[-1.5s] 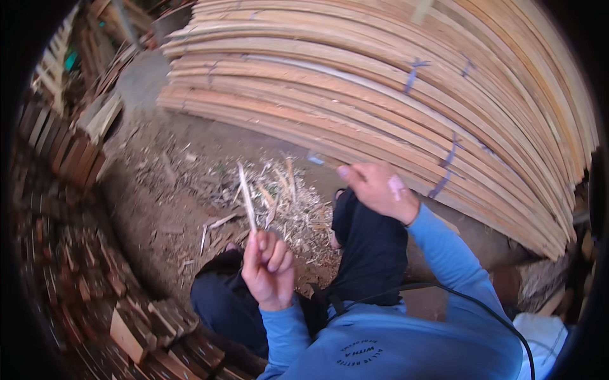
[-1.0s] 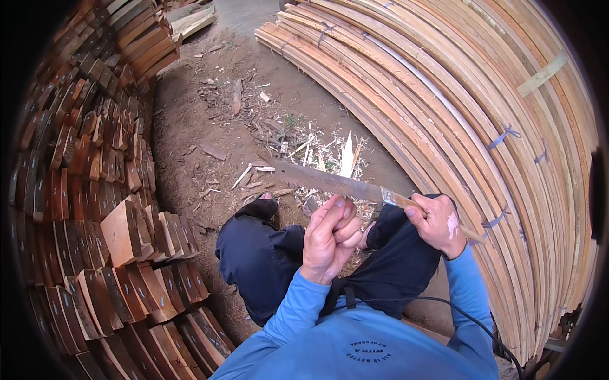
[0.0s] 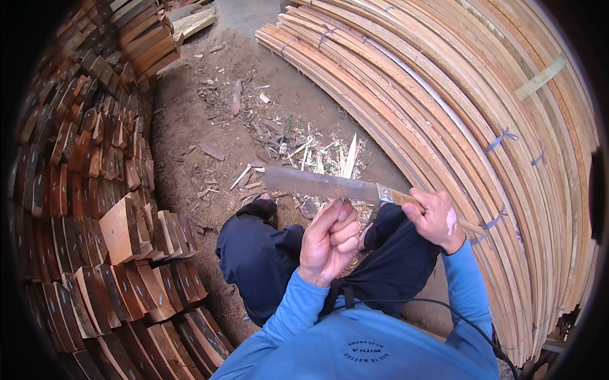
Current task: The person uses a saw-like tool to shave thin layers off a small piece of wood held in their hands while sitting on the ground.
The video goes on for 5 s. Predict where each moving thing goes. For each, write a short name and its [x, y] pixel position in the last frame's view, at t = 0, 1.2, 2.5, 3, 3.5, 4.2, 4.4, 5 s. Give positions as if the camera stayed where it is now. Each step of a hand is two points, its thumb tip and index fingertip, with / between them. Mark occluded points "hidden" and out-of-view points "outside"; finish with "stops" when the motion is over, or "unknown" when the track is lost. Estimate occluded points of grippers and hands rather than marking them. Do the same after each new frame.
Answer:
hand saw with wooden handle: [381, 193] [382, 188] [398, 150] [384, 195] [406, 147] [375, 177] [405, 135] [401, 114]
small pointed piece of pale wood: [348, 171] [343, 167] [359, 177] [351, 167] [339, 172] [339, 179] [335, 168] [395, 195]
left hand: [335, 201]/[337, 217] [339, 197]/[344, 211] [347, 208]/[354, 226] [338, 198]/[344, 212] [328, 196]/[335, 212] [336, 200]/[343, 214] [330, 198]/[336, 212] [386, 223]/[379, 236]
right hand: [401, 205]/[422, 210] [402, 200]/[420, 205] [418, 166]/[432, 182] [404, 207]/[422, 215] [421, 166]/[430, 185] [402, 180]/[417, 193] [419, 153]/[429, 175] [406, 170]/[404, 177]

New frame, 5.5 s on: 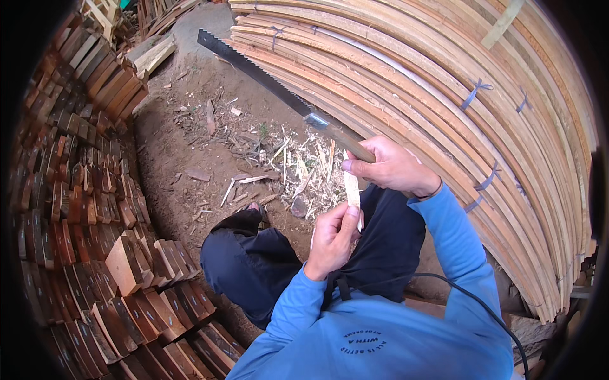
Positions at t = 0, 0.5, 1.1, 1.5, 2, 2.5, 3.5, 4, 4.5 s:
hand saw with wooden handle: [312, 118] [357, 175] [359, 174] [362, 178] [366, 145] [347, 182] [338, 173] [338, 162] [352, 137]
small pointed piece of pale wood: [352, 191] [313, 184] [302, 184] [303, 185] [308, 186] [304, 172] [299, 173] [295, 180] [306, 186]
left hand: [354, 208]/[361, 224] [315, 195]/[324, 218] [298, 196]/[313, 218] [301, 197]/[318, 219] [303, 202]/[316, 230] [299, 194]/[311, 218] [292, 191]/[298, 209] [288, 191]/[294, 215] [291, 203]/[303, 229]
right hand: [340, 166]/[351, 173] [381, 184]/[403, 193] [383, 180]/[403, 185] [385, 185]/[406, 192] [388, 159]/[407, 167] [370, 190]/[396, 191] [359, 180]/[382, 174] [363, 173]/[386, 177] [377, 145]/[395, 155]

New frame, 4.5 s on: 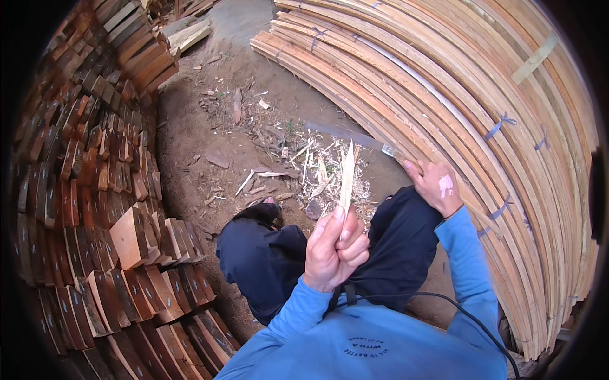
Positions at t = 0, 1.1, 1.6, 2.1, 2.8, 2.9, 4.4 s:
hand saw with wooden handle: [386, 149] [406, 134] [367, 186] [389, 148] [395, 144] [392, 150] [379, 155]
small pointed piece of pale wood: [346, 188] [319, 178] [333, 173] [329, 175] [331, 175] [333, 176] [340, 181]
right hand: [409, 161]/[423, 174] [416, 153]/[427, 171] [386, 197]/[408, 198] [404, 165]/[418, 178] [411, 160]/[422, 176] [407, 165]/[420, 180] [399, 167]/[415, 177]

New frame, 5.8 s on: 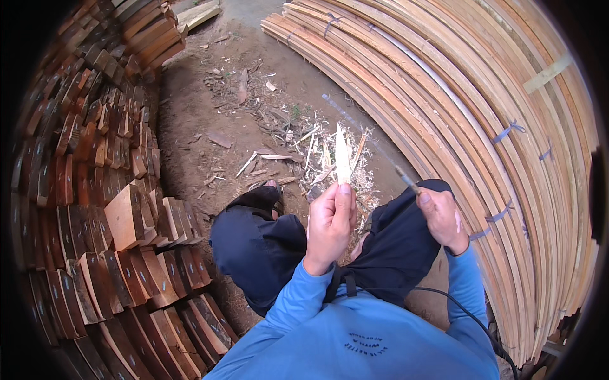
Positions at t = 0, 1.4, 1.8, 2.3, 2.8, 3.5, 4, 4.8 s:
hand saw with wooden handle: [401, 174] [389, 184] [393, 171] [386, 184] [404, 162] [415, 142] [406, 145] [381, 193]
small pointed piece of pale wood: [343, 166] [353, 160] [352, 173] [355, 164] [351, 172] [347, 168] [368, 174] [344, 164]
left hand: [346, 184]/[350, 210] [340, 180]/[346, 205] [337, 181]/[338, 204] [342, 184]/[341, 204] [337, 180]/[338, 204] [334, 183]/[336, 208] [345, 190]/[349, 220] [344, 185]/[349, 209]
right hand: [420, 192]/[429, 208] [407, 197]/[423, 206] [413, 187]/[426, 198] [402, 199]/[422, 199] [419, 181]/[431, 193] [424, 164]/[431, 182] [422, 164]/[431, 182] [400, 206]/[412, 212]

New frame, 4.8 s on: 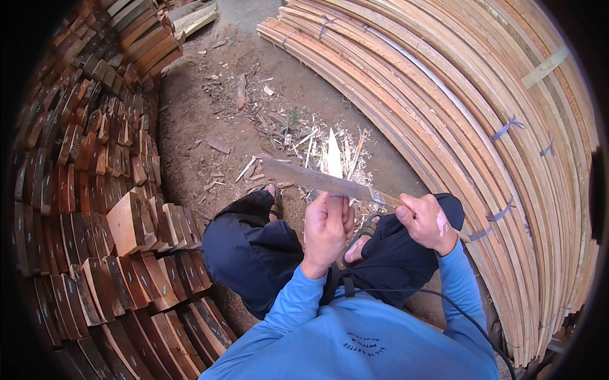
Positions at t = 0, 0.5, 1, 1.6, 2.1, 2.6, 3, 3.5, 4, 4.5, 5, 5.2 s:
hand saw with wooden handle: [375, 196] [390, 146] [375, 193] [402, 150] [383, 169] [389, 183] [377, 200] [377, 153] [371, 186] [369, 186] [391, 164] [373, 195]
small pointed piece of pale wood: [335, 168] [347, 178] [331, 170] [336, 172] [345, 177] [337, 170] [341, 172] [335, 176] [338, 169] stops
left hand: [336, 190]/[342, 213] [335, 197]/[344, 226] [331, 190]/[337, 216] [335, 192]/[345, 220] [347, 199]/[349, 227] [334, 190]/[344, 216] [340, 198]/[341, 218] [335, 193]/[341, 217] [327, 189]/[329, 212] [326, 189]/[328, 210] [327, 185]/[335, 213] [328, 188]/[334, 213]
right hand: [394, 208]/[408, 214] [405, 169]/[419, 181] [397, 205]/[413, 210] [416, 169]/[427, 185] [402, 177]/[417, 185] [407, 198]/[421, 204] [394, 213]/[415, 208] [398, 169]/[413, 176] [393, 201]/[415, 201] [387, 200]/[412, 193] [408, 179]/[422, 189] [394, 209]/[413, 209]

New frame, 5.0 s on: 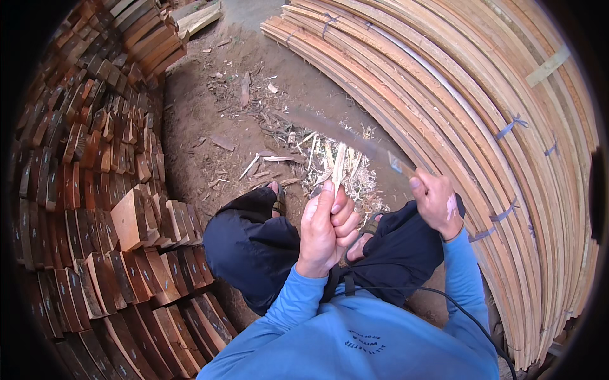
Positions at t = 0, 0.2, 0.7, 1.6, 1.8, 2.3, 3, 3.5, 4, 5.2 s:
hand saw with wooden handle: [392, 161] [373, 192] [418, 138] [408, 157] [389, 182] [379, 185] [386, 186] [408, 145] [386, 179] [418, 135]
small pointed piece of pale wood: [338, 171] [337, 167] [345, 168] [341, 166] [342, 167] [336, 164] [348, 164] [355, 174] [348, 173] [339, 169]
left hand: [326, 181]/[333, 210] [327, 184]/[333, 209] [334, 186]/[345, 217] [338, 187]/[348, 213] [343, 189]/[351, 212] [338, 190]/[344, 216] [344, 190]/[352, 219] [349, 196]/[355, 226] [341, 192]/[349, 223] [337, 194]/[348, 222]
right hand: [409, 177]/[423, 187] [394, 206]/[414, 207] [422, 160]/[433, 178] [422, 173]/[429, 190] [408, 197]/[422, 207] [396, 198]/[415, 198] [402, 200]/[419, 202] [420, 165]/[430, 182] [401, 194]/[418, 195] [430, 156]/[437, 177]

